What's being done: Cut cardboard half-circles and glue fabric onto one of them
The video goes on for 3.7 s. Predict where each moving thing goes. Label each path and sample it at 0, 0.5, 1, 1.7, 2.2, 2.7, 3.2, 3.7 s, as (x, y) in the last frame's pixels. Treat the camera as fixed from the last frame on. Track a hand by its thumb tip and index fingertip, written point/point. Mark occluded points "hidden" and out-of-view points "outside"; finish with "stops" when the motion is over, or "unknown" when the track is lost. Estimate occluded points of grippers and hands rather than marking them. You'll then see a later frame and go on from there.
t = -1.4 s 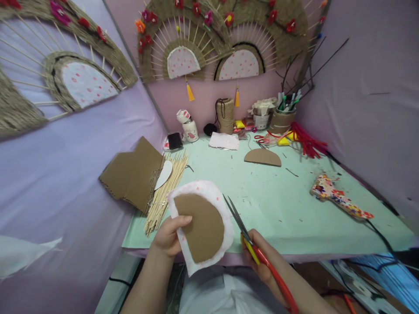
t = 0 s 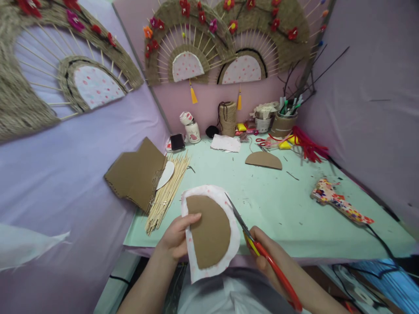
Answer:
cardboard half-circle with white dotted fabric: (209, 232) (209, 233) (209, 234) (212, 236) (210, 238) (211, 241) (209, 237) (210, 240)
red and yellow scissors: (254, 242) (255, 243) (258, 245) (261, 248) (264, 249) (263, 249) (266, 249) (262, 249)
left hand: (200, 216)/(210, 217) (200, 217)/(210, 217) (200, 219)/(210, 218) (203, 224)/(211, 222) (204, 227)/(212, 223) (205, 232)/(215, 227) (204, 219)/(211, 224) (205, 224)/(213, 227)
right hand: (258, 254)/(258, 255) (253, 255)/(261, 255) (251, 259)/(264, 256) (253, 258)/(266, 258) (266, 268)/(270, 258) (267, 272)/(268, 259) (262, 272)/(274, 261) (267, 271)/(268, 261)

